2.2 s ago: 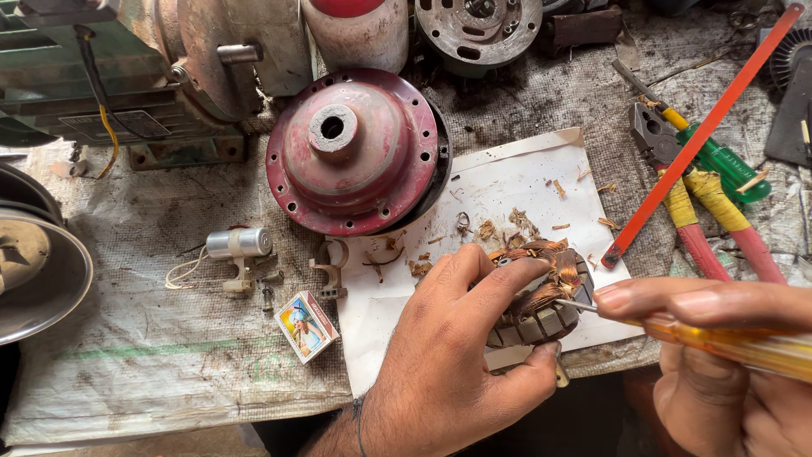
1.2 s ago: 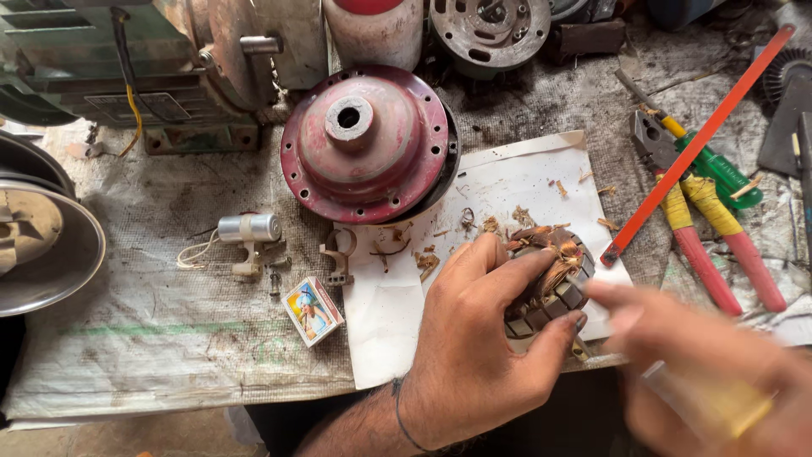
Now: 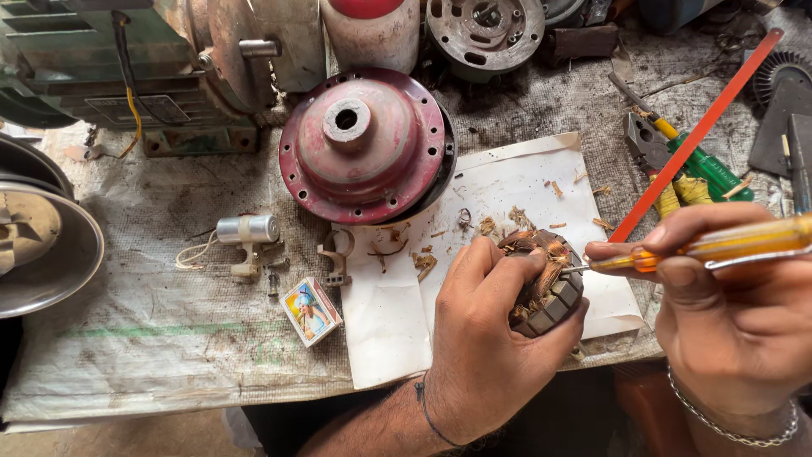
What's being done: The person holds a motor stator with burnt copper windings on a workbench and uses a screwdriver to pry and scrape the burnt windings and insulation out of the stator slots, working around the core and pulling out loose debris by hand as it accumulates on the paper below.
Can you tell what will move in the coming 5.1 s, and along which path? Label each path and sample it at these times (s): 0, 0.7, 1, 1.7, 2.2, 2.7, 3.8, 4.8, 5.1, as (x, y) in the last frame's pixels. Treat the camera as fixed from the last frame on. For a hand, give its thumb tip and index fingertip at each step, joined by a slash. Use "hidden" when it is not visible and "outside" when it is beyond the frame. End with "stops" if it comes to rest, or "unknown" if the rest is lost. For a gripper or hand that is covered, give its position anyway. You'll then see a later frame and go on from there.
motor stator with copper windings: (540, 282) (537, 285) (537, 287) (542, 296) (542, 294) (547, 293) (543, 298) (543, 304) (549, 312)
amber-handled screwdriver: (704, 251) (709, 261) (700, 336) (680, 385) (695, 359) (671, 335) (666, 302) (708, 320) (705, 369)
left hand: (576, 308)/(544, 266) (574, 313)/(540, 271) (577, 315)/(537, 251) (527, 272)/(531, 263) (521, 278)/(540, 259) (532, 267)/(538, 263) (533, 267)/(549, 252) (518, 296)/(537, 278) (549, 327)/(542, 286)
right hand: (679, 257)/(665, 256) (684, 259)/(693, 239) (660, 322)/(661, 301) (684, 413)/(685, 404) (695, 351)/(628, 331) (651, 333)/(632, 340) (623, 299)/(630, 290) (669, 313)/(678, 291) (658, 357)/(657, 316)

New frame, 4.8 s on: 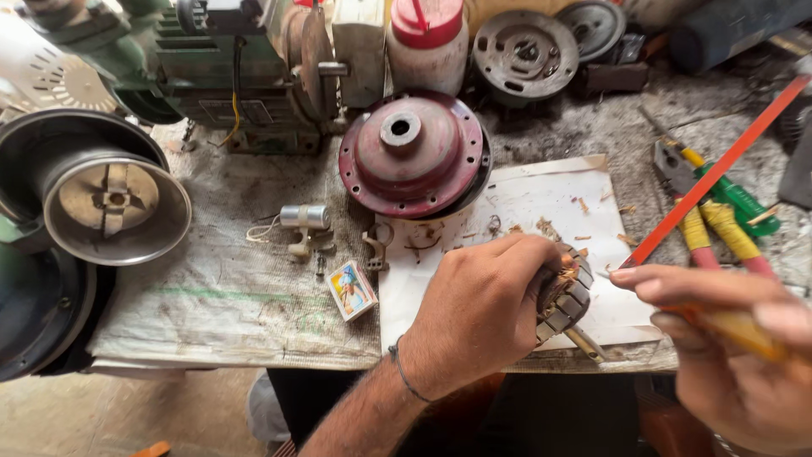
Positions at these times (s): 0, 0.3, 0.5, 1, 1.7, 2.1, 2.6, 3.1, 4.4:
motor stator with copper windings: (560, 289) (564, 291) (550, 297) (561, 284) (554, 289) (555, 290) (562, 291) (552, 290) (585, 288)
amber-handled screwdriver: (717, 320) (718, 374) (714, 351) (692, 291) (680, 278) (681, 328) (677, 361) (692, 338) (710, 338)
left hand: (537, 282)/(555, 266) (563, 304)/(558, 268) (603, 334)/(544, 251) (572, 323)/(556, 230) (593, 339)/(531, 286) (586, 335)/(526, 295) (590, 331)/(532, 293) (587, 332)/(526, 296) (568, 257)/(557, 259)
right hand: (680, 312)/(689, 292) (672, 361)/(672, 321) (702, 344)/(695, 311) (683, 285)/(672, 280) (653, 280)/(649, 270) (661, 328)/(654, 319) (666, 353)/(674, 332) (710, 360)/(704, 335) (684, 337)/(780, 330)

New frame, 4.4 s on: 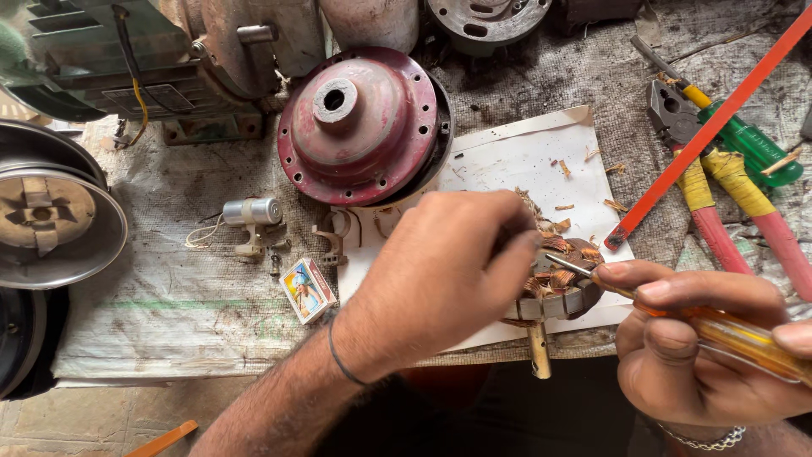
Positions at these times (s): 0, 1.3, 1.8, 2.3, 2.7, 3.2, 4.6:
motor stator with copper windings: (552, 279) (553, 281) (554, 280) (540, 279) (526, 272) (519, 277) (493, 270)
amber-handled screwdriver: (704, 324) (694, 337) (697, 332) (716, 307) (705, 302) (694, 312) (567, 293)
left hand: (530, 244)/(521, 244) (516, 273)/(515, 273) (524, 277)/(521, 271) (515, 331)/(517, 258) (470, 293)/(519, 224) (558, 328)/(533, 245) (476, 257)/(487, 182)
right hand: (674, 322)/(790, 312) (648, 322)/(661, 306) (667, 320)/(754, 296) (714, 324)/(805, 305) (693, 320)/(789, 290) (668, 309)/(764, 296) (566, 325)/(592, 300)

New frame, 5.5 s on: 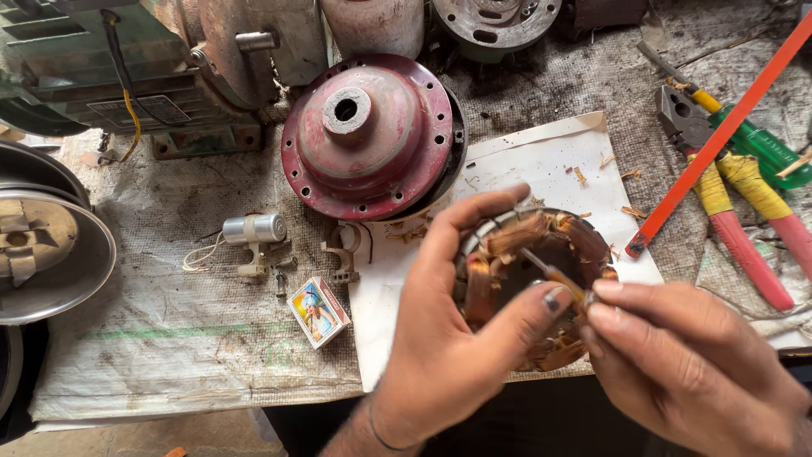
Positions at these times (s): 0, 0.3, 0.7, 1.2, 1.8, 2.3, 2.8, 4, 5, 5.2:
motor stator with copper windings: (535, 286) (555, 302) (571, 295) (577, 291) (581, 287) stops
amber-handled screwdriver: (574, 292) (608, 326) (622, 353) (612, 321) (613, 318) (632, 355) (614, 343) (683, 293) (611, 321) (606, 320)
left hand: (547, 287)/(520, 200) (555, 311)/(534, 221) (575, 319)/(562, 236) (565, 315)/(568, 239) (577, 312)/(565, 238) (579, 313)/(568, 236) (575, 310)/(569, 239) (579, 307)/(563, 237) (589, 311)/(566, 231) (585, 310)/(566, 232)
right hand: (586, 329)/(608, 308) (619, 360)/(630, 323) (602, 349)/(617, 317) (634, 369)/(618, 312) (636, 358)/(631, 313) (633, 371)/(634, 327) (628, 360)/(625, 321) (686, 333)/(636, 283) (637, 357)/(640, 320) (621, 340)/(628, 311)

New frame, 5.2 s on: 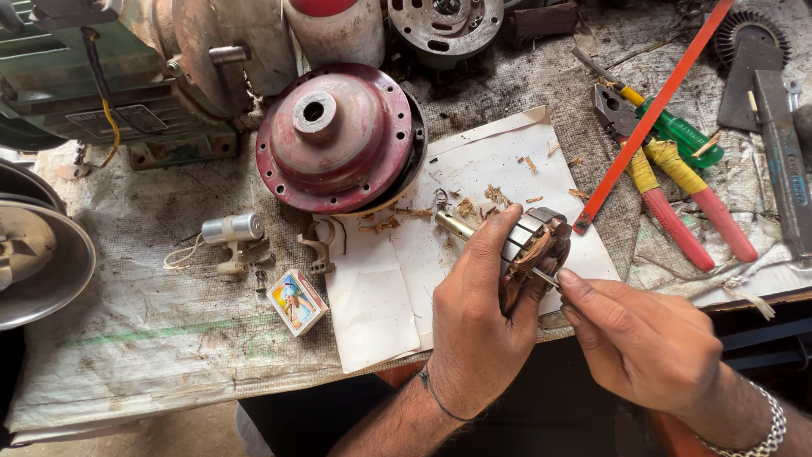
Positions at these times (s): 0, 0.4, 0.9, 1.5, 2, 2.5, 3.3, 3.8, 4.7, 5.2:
motor stator with copper windings: (532, 253) (534, 248) (531, 252) (534, 251) (530, 249) (546, 260) (535, 251) (535, 250) (541, 243) (538, 254)
amber-handled screwdriver: (556, 284) (565, 270) (629, 263) (630, 306) (619, 287) (640, 238) (643, 252) (636, 264) (617, 255) (632, 285)
left hand: (537, 277)/(511, 206) (538, 269)/(516, 207) (530, 276)/(514, 228) (536, 314)/(535, 239) (540, 319)/(535, 241) (561, 327)/(558, 265) (557, 311)/(534, 237) (556, 312)/(532, 237) (535, 301)/(541, 234) (514, 311)/(529, 214)
right hand: (570, 302)/(571, 273) (608, 304)/(582, 268) (627, 285)/(586, 260) (580, 286)/(579, 256) (554, 255)/(566, 244) (589, 216)/(591, 224) (568, 231)/(621, 192) (562, 238)/(630, 208) (572, 235)/(618, 223) (560, 268)/(577, 233)

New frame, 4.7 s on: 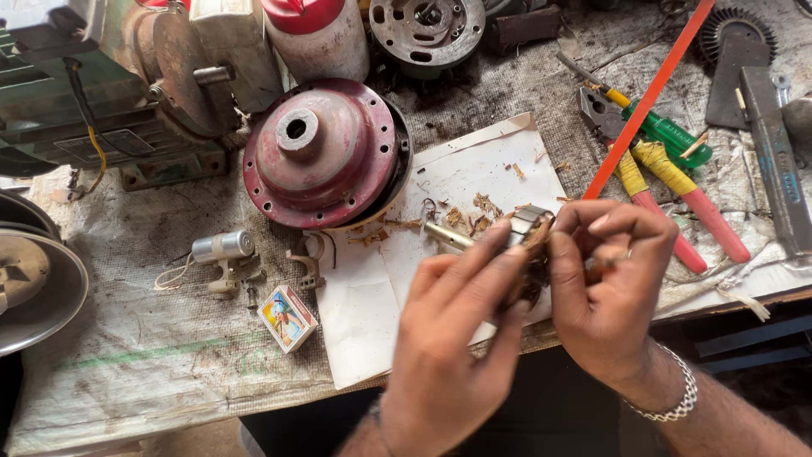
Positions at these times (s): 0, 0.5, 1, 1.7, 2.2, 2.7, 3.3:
amber-handled screwdriver: (606, 261) (619, 294) (612, 307) (567, 326) (636, 320) (615, 323) (641, 251)
left hand: (523, 312)/(524, 246) (504, 323)/(512, 226) stops
right hand: (561, 242)/(606, 230) (549, 278)/(563, 242) (538, 266)/(553, 252) (532, 269)/(547, 261) (560, 268)/(585, 267) (534, 283)/(598, 260) (579, 221)/(653, 199)

